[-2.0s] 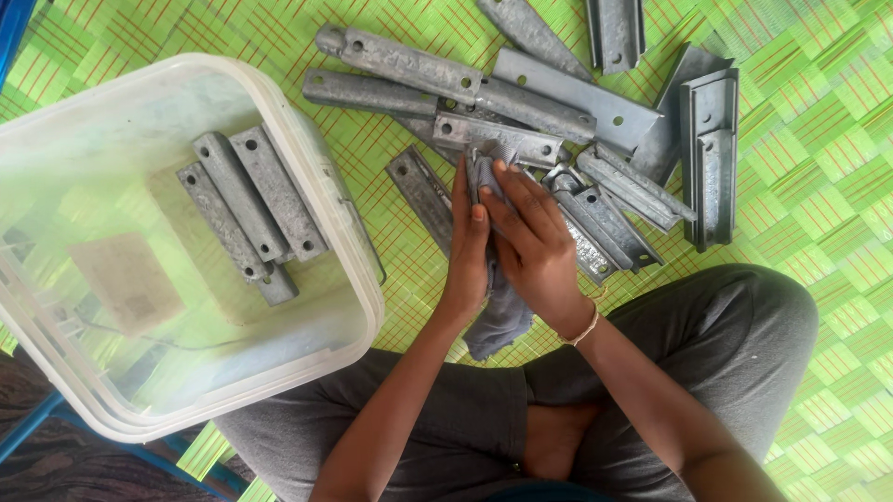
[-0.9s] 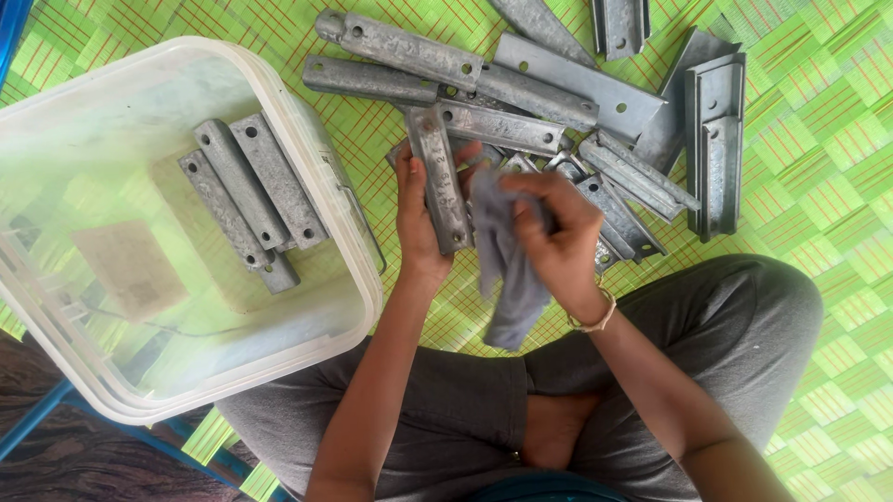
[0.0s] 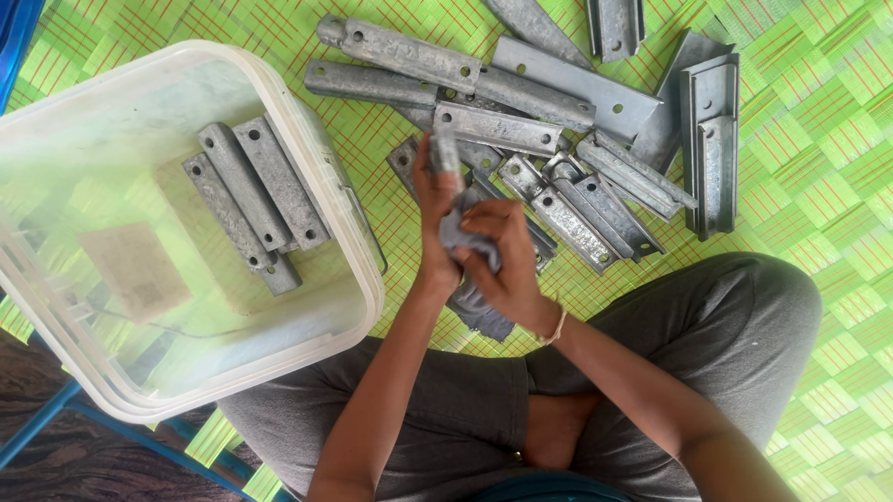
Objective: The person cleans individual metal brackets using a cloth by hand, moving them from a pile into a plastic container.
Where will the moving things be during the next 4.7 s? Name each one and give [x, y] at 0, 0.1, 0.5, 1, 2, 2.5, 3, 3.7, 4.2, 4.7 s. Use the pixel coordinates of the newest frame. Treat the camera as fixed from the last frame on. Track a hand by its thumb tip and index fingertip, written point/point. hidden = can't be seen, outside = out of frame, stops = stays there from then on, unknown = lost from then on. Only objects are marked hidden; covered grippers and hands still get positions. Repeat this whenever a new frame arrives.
grey cloth: [479, 272] [486, 277] [477, 269] [502, 245] [490, 255] [490, 285] [498, 261] [470, 286] [483, 288] [510, 272]
metal channel bracket: [448, 188] [470, 197] [455, 203] [497, 218] [443, 191] [473, 225] [418, 235] [470, 162] [436, 238] [436, 238]
metal channel bracket: hidden hidden hidden hidden hidden hidden hidden [492, 139] [492, 139] [476, 159]
left hand: [447, 184]/[429, 136] [473, 186]/[447, 134] [451, 188]/[453, 146] [473, 201]/[497, 192] [421, 170]/[446, 173] [444, 197]/[450, 159] [431, 230]/[386, 200] [464, 154]/[445, 114] [449, 165]/[423, 116] [481, 180]/[454, 149]
right hand: [461, 246]/[469, 223] [486, 217]/[492, 198] [465, 237]/[479, 216] [504, 199]/[520, 185] [519, 205]/[522, 180] [486, 209]/[480, 216] [516, 177]/[504, 190] [482, 264]/[483, 251] [486, 247]/[483, 233] [502, 205]/[520, 194]

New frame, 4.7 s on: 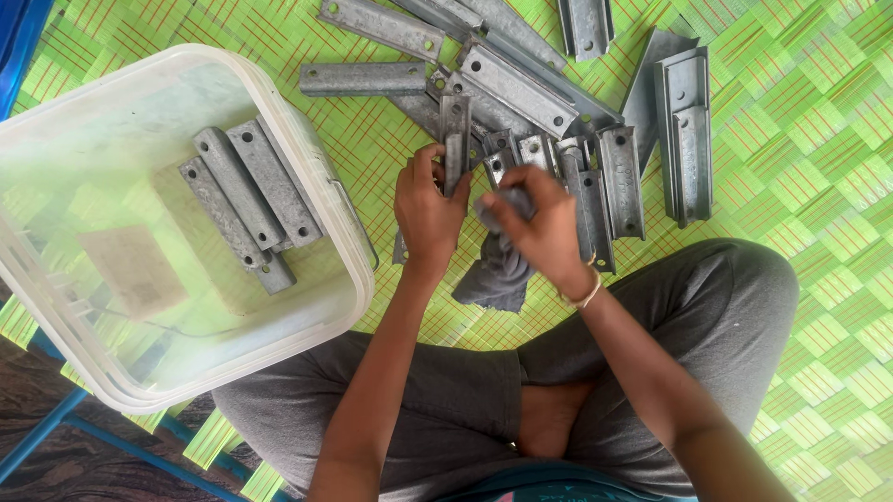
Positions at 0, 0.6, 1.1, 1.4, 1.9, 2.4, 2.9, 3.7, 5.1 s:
grey cloth: [497, 262] [463, 221] [506, 237] [458, 246] [481, 236] [502, 244] [492, 262] [475, 281] [471, 274]
metal channel bracket: [455, 146] [454, 219] [490, 227] [412, 174] [465, 221] [482, 229] [405, 181] [448, 201] [443, 202]
left hand: [468, 176]/[440, 147] [413, 165]/[450, 135] [479, 184]/[503, 151] [373, 157]/[390, 110] [442, 181]/[459, 136] [465, 184]/[489, 160] [380, 152]/[392, 129] [442, 174]/[435, 141] [419, 175]/[441, 151]
right hand: [487, 197]/[503, 187] [458, 219]/[458, 170] [511, 187]/[515, 140] [442, 254]/[427, 218] [486, 207]/[480, 160] [501, 186]/[500, 139] [494, 219]/[473, 194] [472, 240]/[451, 226] [448, 224]/[435, 198]

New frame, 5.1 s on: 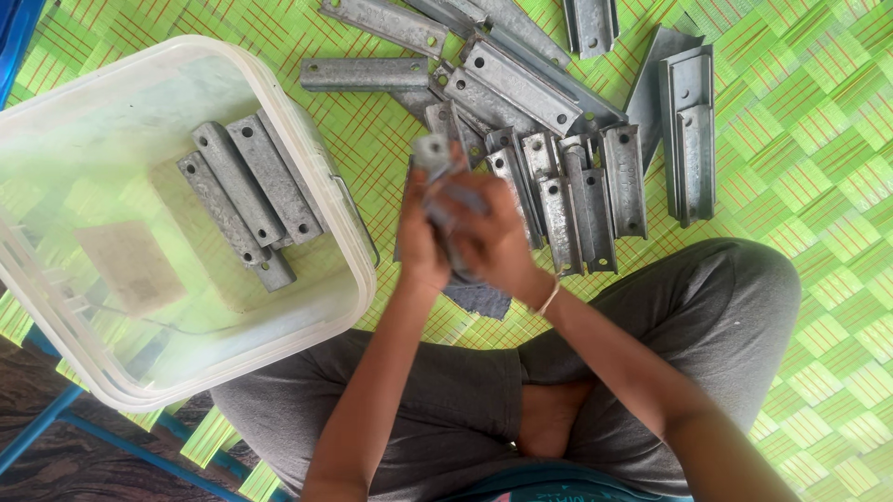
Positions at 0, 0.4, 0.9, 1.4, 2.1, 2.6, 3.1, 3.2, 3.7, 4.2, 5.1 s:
grey cloth: [472, 272] [490, 263] [502, 258] [480, 267] [495, 246] [496, 244] [495, 240] [493, 243] [474, 276] [471, 245] [481, 223]
metal channel bracket: [444, 199] [484, 228] [483, 226] [440, 193] [421, 189] [410, 175] [397, 180] stops
metal channel bracket: [445, 125] [445, 125] [445, 125] [445, 125] [445, 125] [445, 125] [453, 157] [456, 163] [445, 165] [454, 185] [433, 170]
left hand: [420, 172]/[442, 148] [498, 216]/[487, 181] [494, 215]/[482, 175] [448, 182]/[423, 138] [430, 218]/[411, 154] [415, 204]/[388, 148] [452, 182]/[427, 148] [456, 186]/[441, 160] [418, 167]/[438, 127] [434, 183]/[453, 138] [405, 172]/[421, 130]
right hand: [449, 222]/[436, 196] [465, 193]/[467, 167] [506, 171]/[499, 142] [464, 205]/[461, 188] [482, 179]/[486, 158] [487, 173]/[489, 151] [502, 165]/[499, 148] [498, 170]/[496, 148] [458, 218]/[448, 189] [464, 217]/[464, 194] [441, 240]/[428, 232]

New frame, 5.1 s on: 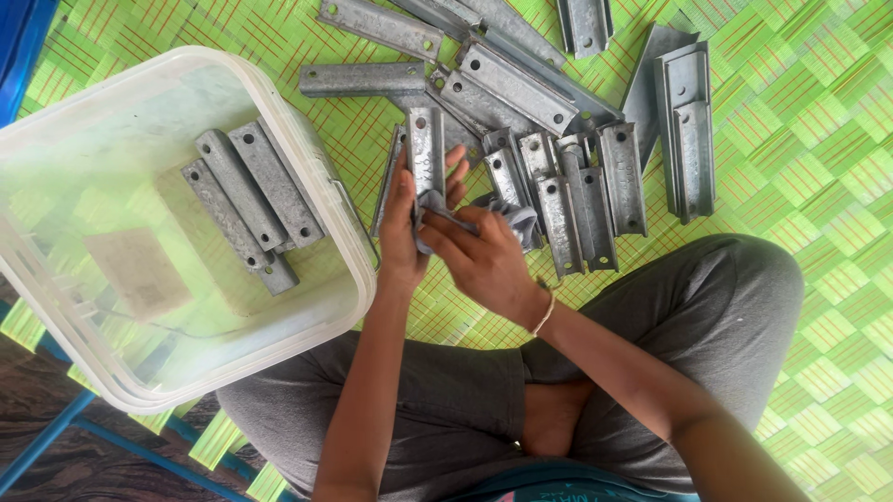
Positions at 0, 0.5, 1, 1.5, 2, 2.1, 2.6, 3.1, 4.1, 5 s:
grey cloth: [481, 223] [469, 242] [487, 240] [515, 225] [455, 230] [498, 230] [457, 263] [462, 250] [470, 244] [477, 304]
metal channel bracket: [427, 170] [462, 185] [425, 180] [495, 204] [466, 199] [485, 223] [406, 169] [408, 172] [402, 167] [395, 200]
metal channel bracket: [507, 184] [507, 184] [507, 184] [507, 184] [507, 184] [507, 184] [507, 184] [507, 184] [507, 184] [501, 226]
left hand: [405, 174]/[420, 132] [445, 189]/[443, 150] [409, 171]/[421, 149] [499, 220]/[483, 157] [446, 197]/[477, 176] [466, 204]/[500, 184] [429, 182]/[408, 136] [411, 185]/[400, 130] [415, 177]/[380, 144] [494, 205]/[482, 213]
right hand: [442, 240]/[429, 232] [464, 197]/[454, 170] [499, 184]/[493, 170] [523, 174]/[519, 146] [451, 221]/[444, 191] [499, 178]/[508, 135] [459, 227]/[449, 193] [467, 204]/[453, 178] [479, 194]/[463, 170] [441, 344]/[428, 328]

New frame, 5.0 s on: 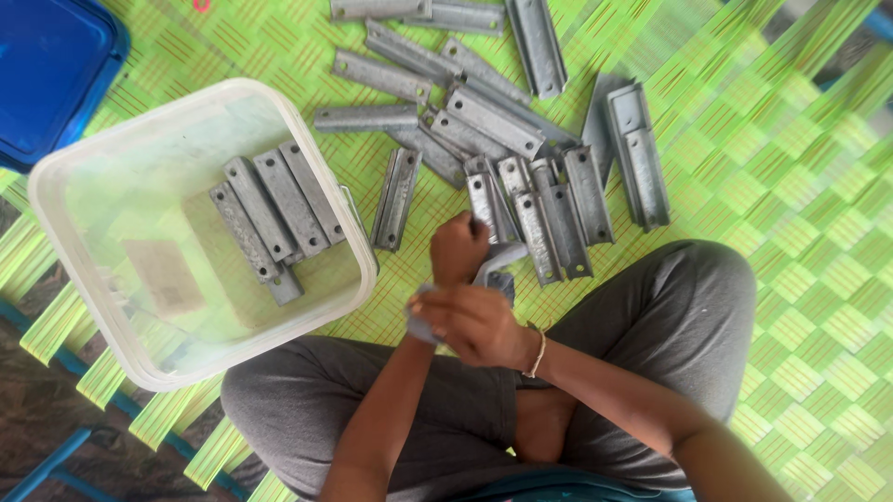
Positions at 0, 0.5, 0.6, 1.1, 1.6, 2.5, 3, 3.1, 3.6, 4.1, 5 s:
grey cloth: [467, 286] [465, 240] [462, 274] [488, 289] [502, 242] [491, 233] [487, 237] [471, 231] [463, 264] [456, 258] [490, 316]
metal channel bracket: [484, 206] [430, 226] [430, 226] [448, 264] [458, 268] [447, 249] [419, 232] [422, 241] [421, 231] [421, 234] [427, 242]
left hand: [483, 217]/[473, 226] [417, 204]/[445, 181] [418, 200]/[439, 176] [448, 225]/[450, 195] [460, 219]/[471, 207] [431, 201]/[463, 190] [394, 192]/[437, 172] [402, 198]/[443, 178] [397, 195]/[438, 179] [405, 196]/[421, 171] [410, 195]/[429, 184]
right hand: [436, 325]/[423, 307] [455, 268]/[446, 235] [466, 283]/[449, 252] [450, 195]/[450, 174] [509, 118]/[486, 150] [488, 149]/[491, 142] [457, 262]/[465, 251] [455, 227]/[475, 213] [466, 274]/[448, 257] [455, 279]/[441, 258] [500, 286]/[501, 269]

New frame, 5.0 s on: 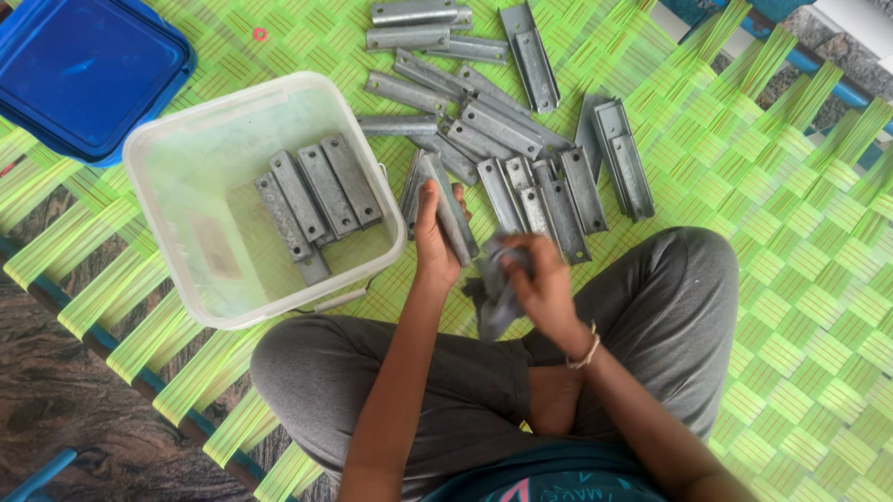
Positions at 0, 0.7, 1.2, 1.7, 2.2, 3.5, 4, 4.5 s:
grey cloth: [498, 289] [478, 247] [467, 282] [477, 253] [467, 265] [484, 290] [470, 269] [492, 290]
metal channel bracket: [448, 209] [455, 218] [448, 213] [452, 216] [451, 223] [455, 207] [451, 218] [513, 228]
left hand: [427, 188]/[442, 184] [434, 198]/[460, 184] [432, 195]/[444, 188] [437, 200]/[468, 183] [439, 197]/[459, 175] [432, 187]/[447, 153] [436, 204]/[448, 178] [524, 236]/[498, 205]
right hand: [506, 262]/[508, 245] [468, 209]/[453, 186] [469, 265]/[465, 235] [458, 166]/[446, 132] [460, 212]/[452, 178] [495, 259]/[491, 237] [468, 233]/[478, 192] [511, 237]/[494, 237]

